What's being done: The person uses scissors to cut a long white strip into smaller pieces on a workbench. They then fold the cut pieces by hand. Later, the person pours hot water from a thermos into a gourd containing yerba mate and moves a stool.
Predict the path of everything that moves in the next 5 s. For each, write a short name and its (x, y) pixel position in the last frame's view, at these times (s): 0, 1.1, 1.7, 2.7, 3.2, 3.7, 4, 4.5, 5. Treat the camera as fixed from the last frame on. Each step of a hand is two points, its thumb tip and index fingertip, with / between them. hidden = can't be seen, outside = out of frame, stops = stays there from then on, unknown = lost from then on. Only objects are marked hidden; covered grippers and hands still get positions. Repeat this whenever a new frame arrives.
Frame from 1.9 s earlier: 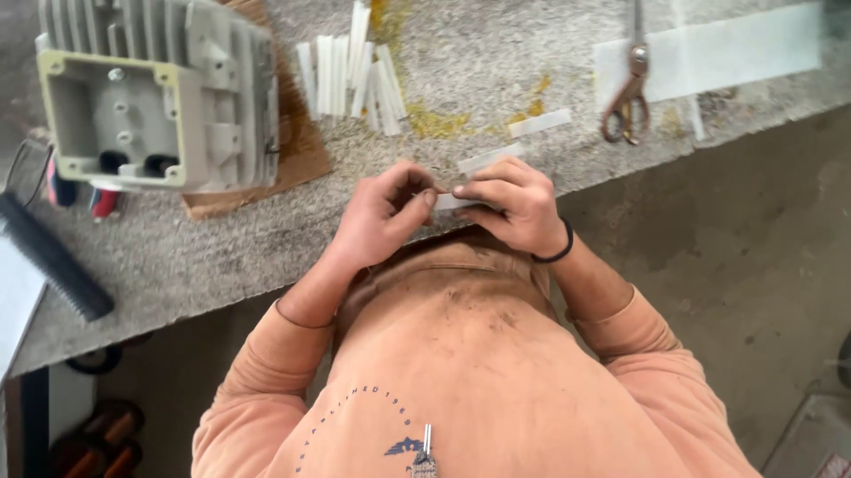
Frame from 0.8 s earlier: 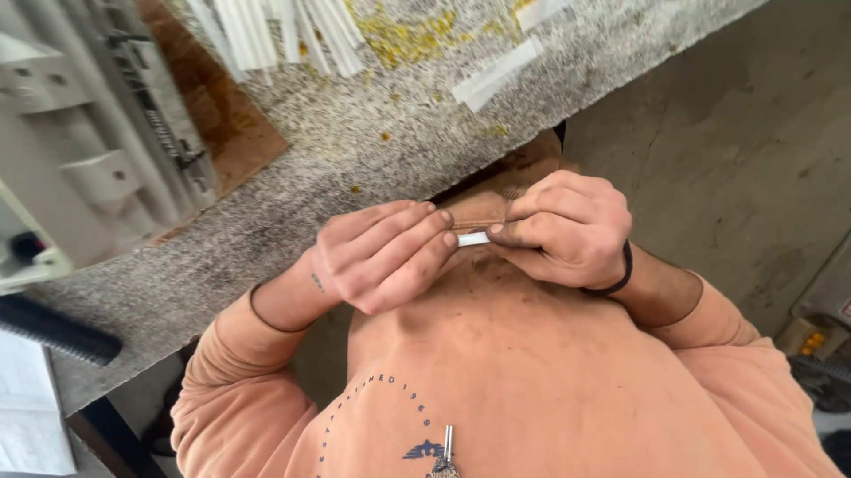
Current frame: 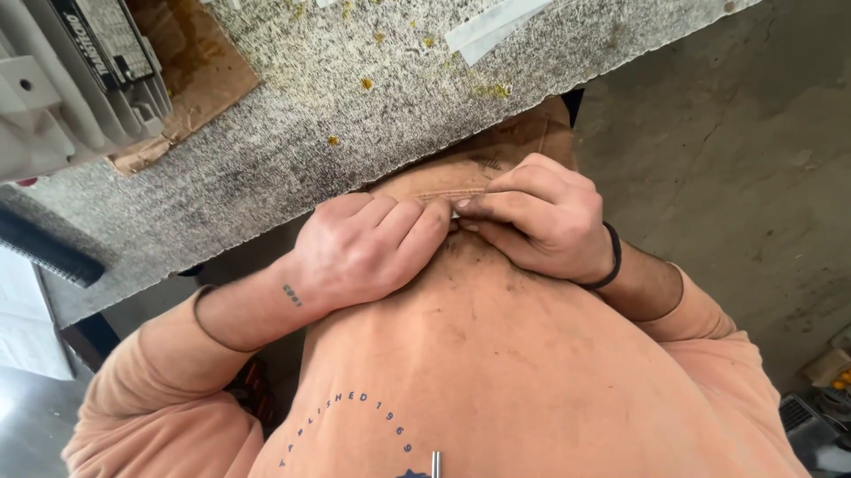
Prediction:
small white plastic strip: (456, 214) (508, 191) (521, 207) (478, 207) (466, 224) (471, 208) (468, 203) (481, 213) (466, 211)
left hand: (429, 221)/(437, 206) (486, 217)/(475, 197) (493, 222)/(500, 188) (468, 221)/(467, 202) (432, 228)/(432, 224) (449, 222)/(442, 207) (438, 217)/(451, 197) (443, 221)/(445, 210) (449, 224)/(434, 209)
right hand: (467, 219)/(469, 200) (518, 204)/(527, 175) (504, 224)/(509, 192) (488, 207)/(493, 193) (493, 221)/(499, 207) (485, 212)/(488, 190) (485, 205)/(482, 193) (498, 218)/(525, 203) (487, 218)/(495, 190)

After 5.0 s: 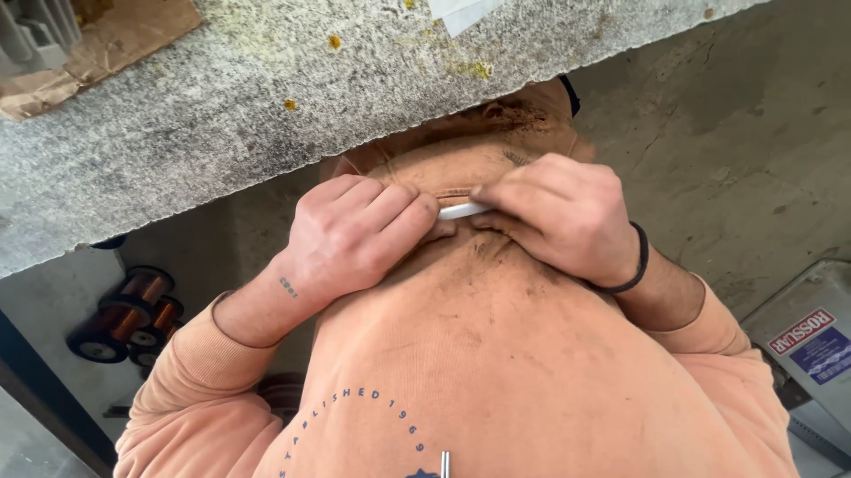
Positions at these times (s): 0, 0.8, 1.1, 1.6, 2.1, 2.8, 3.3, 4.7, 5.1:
small white plastic strip: (461, 210) (398, 79) hidden hidden hidden hidden hidden hidden hidden
small white plastic strip: (449, 5) (449, 5) (449, 5) (424, 41) (405, 160) (440, 193) (452, 211) (454, 245) (454, 256)
left hand: (444, 222)/(429, 205) (342, 108)/(345, 114) (379, 20)/outside (361, 81)/(371, 53) (372, 181)/(363, 169) (434, 206)/(432, 181) (436, 225)/(425, 208) (436, 230)/(428, 229) (421, 248)/(405, 250)
right hand: (479, 217)/(493, 190) (512, 119)/(514, 88) (474, 102)/(499, 13) (476, 124)/(482, 17) (434, 176)/(429, 145) (461, 195)/(460, 172) (460, 203)/(468, 199) (476, 236)/(469, 232) (487, 240)/(489, 236)

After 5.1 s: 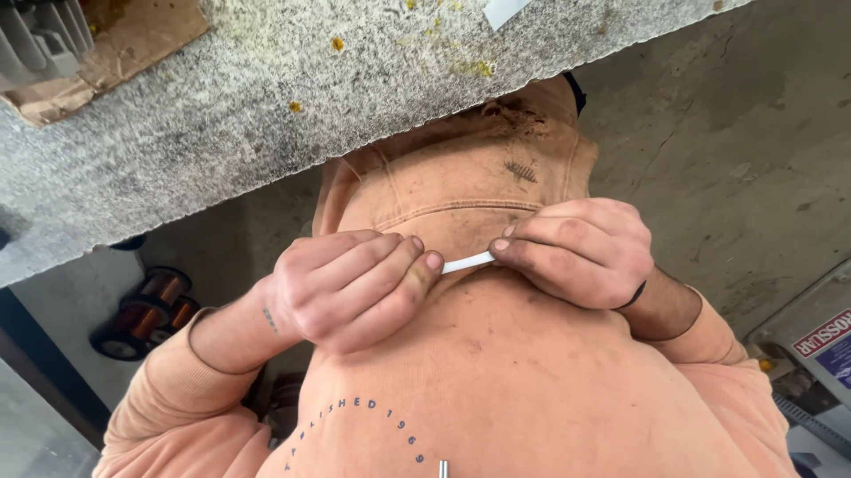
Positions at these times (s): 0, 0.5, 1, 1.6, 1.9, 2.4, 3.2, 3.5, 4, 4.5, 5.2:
small white plastic strip: (468, 262) (536, 186) (491, 213) (481, 209) (483, 209) (475, 224) (472, 207) (459, 204) (461, 200) hidden hidden
small white plastic strip: (505, 11) (505, 11) (505, 11) (505, 11) (505, 11) (505, 11) (505, 11) (505, 11) (505, 11) (548, 57) (487, 183)
left hand: (437, 256)/(421, 257) (508, 229)/(488, 203) (473, 229)/(481, 197) (471, 227)/(471, 205) (476, 225)/(471, 205) (448, 230)/(451, 218) (462, 226)/(438, 208) (454, 219)/(451, 195) (425, 218)/(441, 191) unknown
right hand: (502, 246)/(504, 242) (524, 203)/(523, 184) (493, 213)/(504, 194) (488, 208)/(497, 193) (489, 206)/(499, 193) (495, 218)/(506, 209) (483, 214)/(510, 180) (475, 208)/(479, 194) (472, 205)/(480, 186) (492, 136)/(516, 67) (498, 171)/(513, 160)

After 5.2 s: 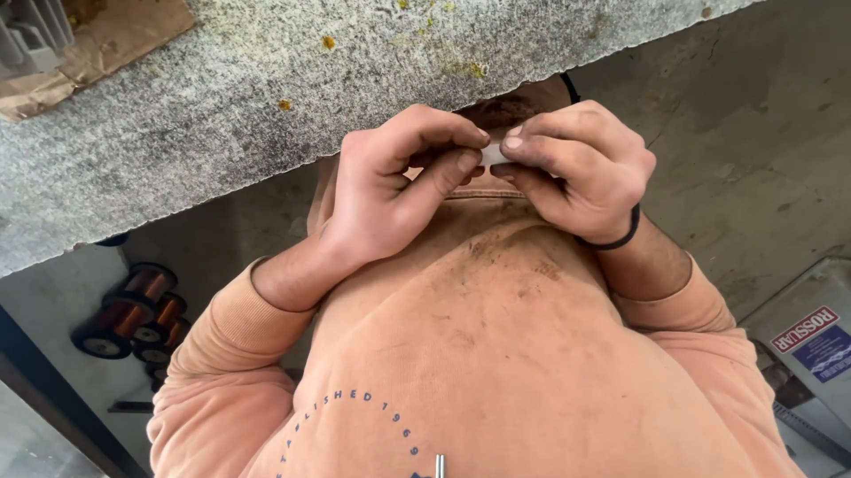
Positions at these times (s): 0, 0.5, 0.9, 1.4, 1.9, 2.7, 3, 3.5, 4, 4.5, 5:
small white plastic strip: (493, 154) (489, 170) (494, 224) (494, 225) (514, 179) (502, 200) (503, 197) (499, 207) (489, 200) (463, 200) (467, 201)
left hand: (471, 154)/(476, 130) (467, 186)/(475, 163) (461, 214)/(459, 216) (449, 225)/(435, 227) (456, 190)/(449, 173) (483, 215)/(489, 186) (489, 213)/(491, 187) (472, 214)/(475, 205) (442, 211)/(439, 205) (445, 216)/(439, 196) (447, 213)/(458, 190)
right hand: (500, 156)/(516, 142) (496, 170)/(504, 156) (503, 219)/(526, 222) (510, 220)/(542, 222) (504, 198)/(513, 166) (503, 201)/(515, 182) (498, 198)/(511, 182) (499, 208)/(511, 196) (504, 205)/(524, 194) (474, 203)/(482, 179) (492, 198)/(484, 185)

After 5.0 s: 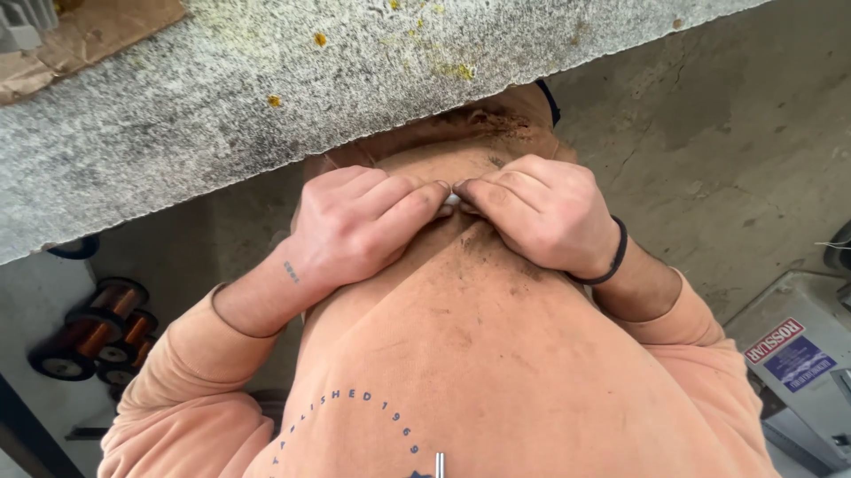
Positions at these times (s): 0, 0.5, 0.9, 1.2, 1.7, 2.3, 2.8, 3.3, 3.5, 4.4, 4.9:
small white plastic strip: (452, 199) (444, 149) hidden hidden hidden hidden hidden hidden hidden hidden hidden
small white plastic strip: hidden hidden (520, 65) (467, 158) (476, 167) (483, 175) (485, 228) (484, 217) (477, 212) (470, 238) (494, 212)
left hand: (433, 212)/(444, 189) (397, 141)/(407, 146) (417, 68)/(408, 18) (476, 175)/(489, 124) (468, 183)/(468, 146) (467, 180)/(474, 164) (454, 232)/(458, 222) (468, 226)/(473, 206) (462, 227)/(469, 200) (437, 238)/(430, 233) (473, 229)/(468, 203)
right hand: (478, 198)/(470, 184) (470, 163)/(493, 117) (490, 115)/(495, 77) (486, 150)/(502, 135) (492, 168)/(501, 152) (484, 175)/(499, 162) (488, 208)/(518, 213) (485, 220)/(503, 213) (481, 216)/(492, 198) (490, 227)/(512, 219) (507, 214)/(518, 195)

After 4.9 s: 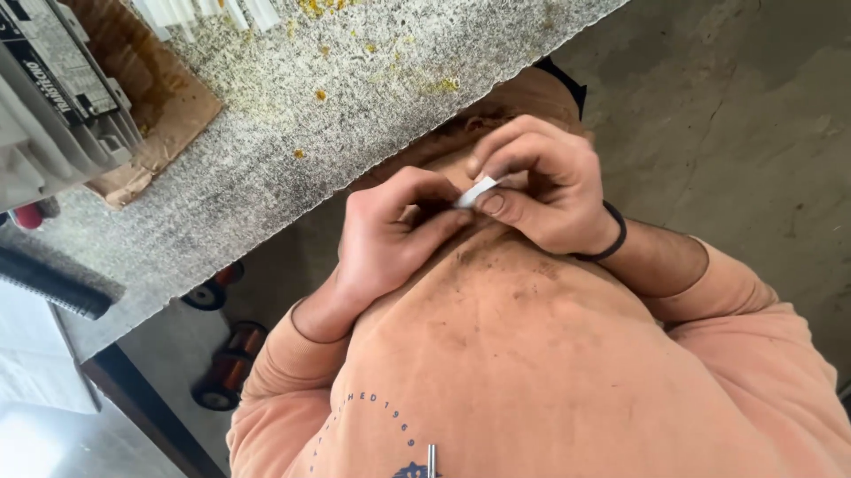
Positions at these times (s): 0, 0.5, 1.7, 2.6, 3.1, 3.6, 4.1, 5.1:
small white plastic strip: (475, 194) (469, 192) (461, 179) (450, 198) (442, 184) (437, 178) outside hidden
left hand: (463, 215)/(451, 191) (447, 204)/(449, 168) (442, 186)/(443, 175) (406, 199)/(405, 199) (431, 198)/(417, 180) (413, 199)/(421, 170) (275, 26)/outside outside
right hand: (483, 193)/(491, 172) (479, 201)/(482, 169) (476, 174)/(473, 160) (474, 196)/(490, 179) (462, 187)/(466, 159) (461, 179)/(449, 166) outside outside

